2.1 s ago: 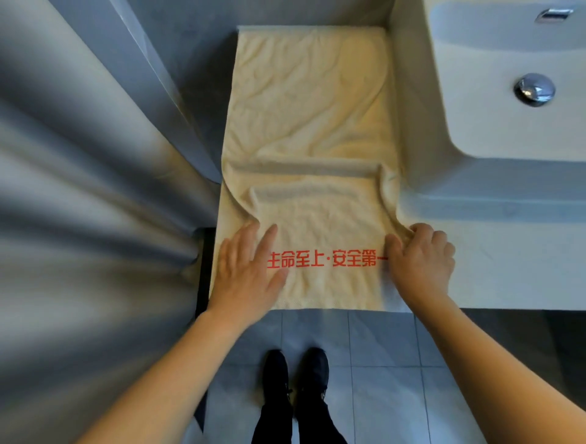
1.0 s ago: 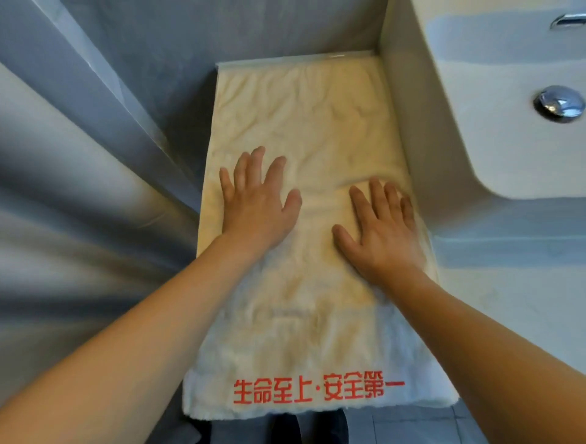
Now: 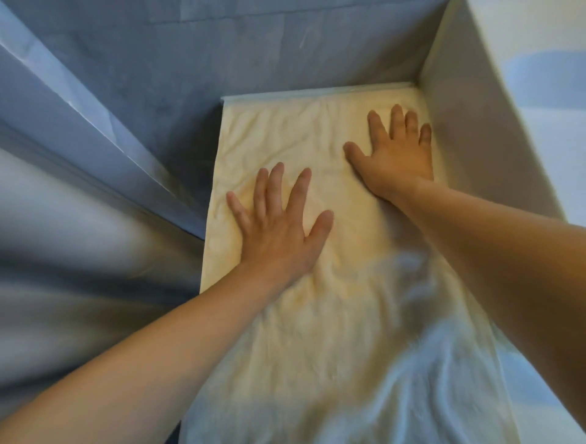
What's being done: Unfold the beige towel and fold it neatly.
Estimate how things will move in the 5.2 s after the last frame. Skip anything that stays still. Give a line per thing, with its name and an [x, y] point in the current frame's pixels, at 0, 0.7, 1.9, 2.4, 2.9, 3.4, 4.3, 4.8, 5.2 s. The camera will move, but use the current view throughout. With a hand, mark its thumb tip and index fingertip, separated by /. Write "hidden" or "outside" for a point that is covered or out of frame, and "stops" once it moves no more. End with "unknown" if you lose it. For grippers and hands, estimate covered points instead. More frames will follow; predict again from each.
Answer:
beige towel with red lettering: [330, 265] [329, 246] [334, 258] [335, 259] [329, 267] [335, 286] [338, 307] [335, 298] [346, 334]
left hand: [325, 205]/[306, 164] [292, 116]/[282, 90] [307, 184]/[290, 142] [286, 300]/[272, 247] [280, 296]/[269, 242] [296, 358]/[279, 288] outside outside/[227, 440] outside
right hand: [350, 143]/[375, 110] [354, 130]/[371, 97] [381, 226]/[396, 187] [383, 220]/[398, 179] [393, 337]/[404, 279] [414, 355]/[426, 297] outside outside outside

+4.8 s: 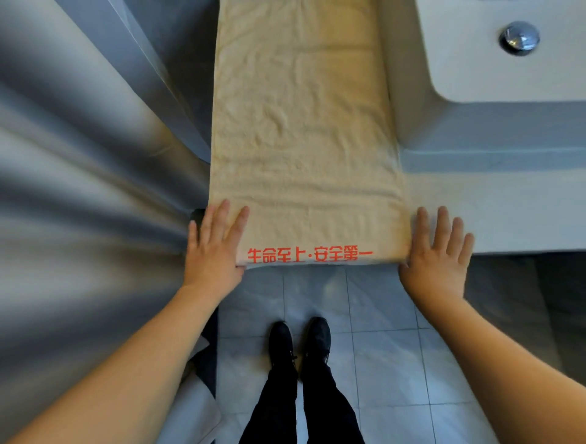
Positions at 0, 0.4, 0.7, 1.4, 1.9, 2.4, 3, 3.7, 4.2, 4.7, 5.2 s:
beige towel with red lettering: [306, 114] [311, 124] [313, 148] [326, 125] [307, 82] [306, 50] [302, 55] [310, 59] [304, 54] [306, 66] [304, 66]
left hand: [245, 269]/[241, 207] [233, 276]/[229, 267] [222, 277]/[224, 275] [190, 228]/[194, 189] [183, 63]/[194, 74] outside outside/[219, 0] outside outside outside [289, 1]/outside
right hand: [404, 260]/[426, 211] [392, 266]/[414, 259] [403, 294]/[404, 292] [458, 208]/[446, 186] [424, 51]/[407, 63] outside outside outside outside outside outside

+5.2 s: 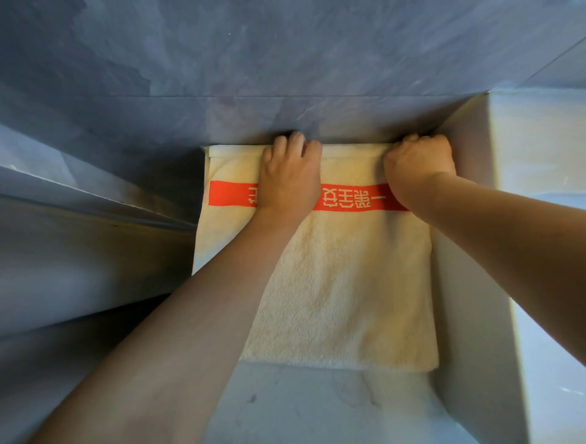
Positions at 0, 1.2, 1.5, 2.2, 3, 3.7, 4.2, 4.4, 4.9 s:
left hand: [301, 170]/[306, 165] [239, 178]/[236, 199] [238, 192]/[234, 205] [292, 186]/[291, 169] [295, 251]/[291, 226] [300, 248]/[297, 258] [290, 206]/[279, 174] [322, 274]/[296, 222] [325, 280]/[290, 210]
right hand: [405, 166]/[403, 150] [341, 199]/[353, 164] [342, 197]/[352, 162] [353, 190]/[355, 157] [353, 192]/[358, 156] [350, 196]/[355, 157] [352, 194]/[356, 155] [350, 194]/[355, 155] [363, 243]/[367, 210]

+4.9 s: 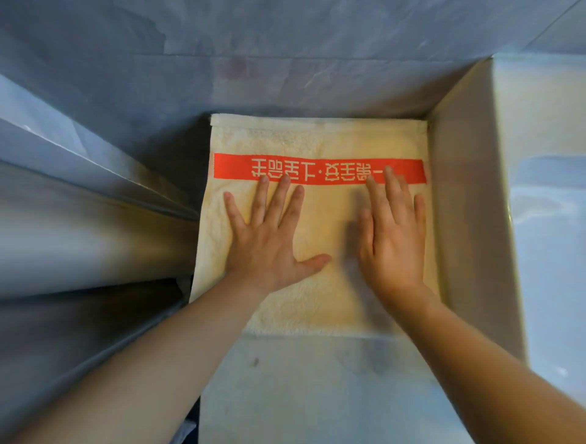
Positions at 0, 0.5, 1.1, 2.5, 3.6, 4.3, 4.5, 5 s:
beige towel with red lettering: [319, 227] [323, 238] [321, 239] [320, 186] [321, 176] [320, 176] [318, 168] [315, 178]
left hand: [329, 252]/[296, 184] [336, 295]/[316, 240] [278, 284]/[249, 229] [198, 142]/[200, 139] [323, 183]/[316, 143] [265, 169]/[235, 128] [264, 166]/[233, 124] [352, 296]/[334, 239]
right hand: [368, 213]/[372, 184] [360, 267]/[370, 226] [364, 277]/[375, 229] [434, 145]/[439, 123] [344, 181]/[360, 139] [359, 175]/[378, 137] [352, 175]/[369, 136] [421, 320]/[450, 263]

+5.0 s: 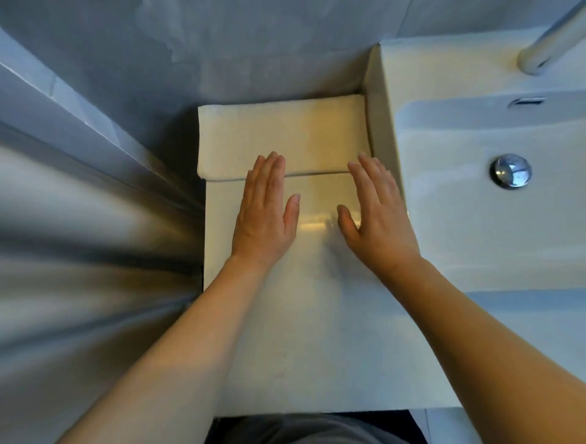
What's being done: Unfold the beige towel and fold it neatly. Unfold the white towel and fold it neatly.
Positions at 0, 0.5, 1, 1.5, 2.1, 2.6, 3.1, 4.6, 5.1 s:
white towel: hidden hidden outside outside outside outside outside [279, 342] [272, 361]
left hand: [296, 193]/[281, 157] [483, 283]/[463, 240] outside outside outside outside outside [246, 325]/[229, 303] [242, 298]/[253, 287]
right hand: [341, 204]/[353, 162] [526, 299]/[552, 256] outside outside outside outside outside [276, 302]/[267, 235] [252, 291]/[270, 245]

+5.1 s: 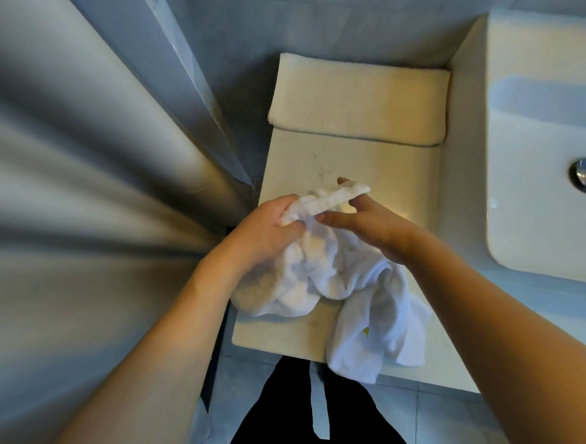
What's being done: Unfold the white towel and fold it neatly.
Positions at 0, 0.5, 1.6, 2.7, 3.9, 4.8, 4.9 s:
white towel: [334, 270] [353, 253] [342, 158] [344, 158] [346, 163] [352, 177] [353, 180]
left hand: [303, 220]/[314, 213] [253, 213]/[253, 220] [290, 54]/[282, 61] [368, 86]/[372, 66] [332, 89]/[323, 63] [349, 149]/[341, 122] [348, 145]/[343, 121]
right hand: [315, 215]/[331, 185] [413, 169]/[407, 170] [429, 99]/[433, 76] [424, 88]/[428, 70] [391, 94]/[399, 72] [401, 162]/[410, 166] [388, 164]/[388, 177]

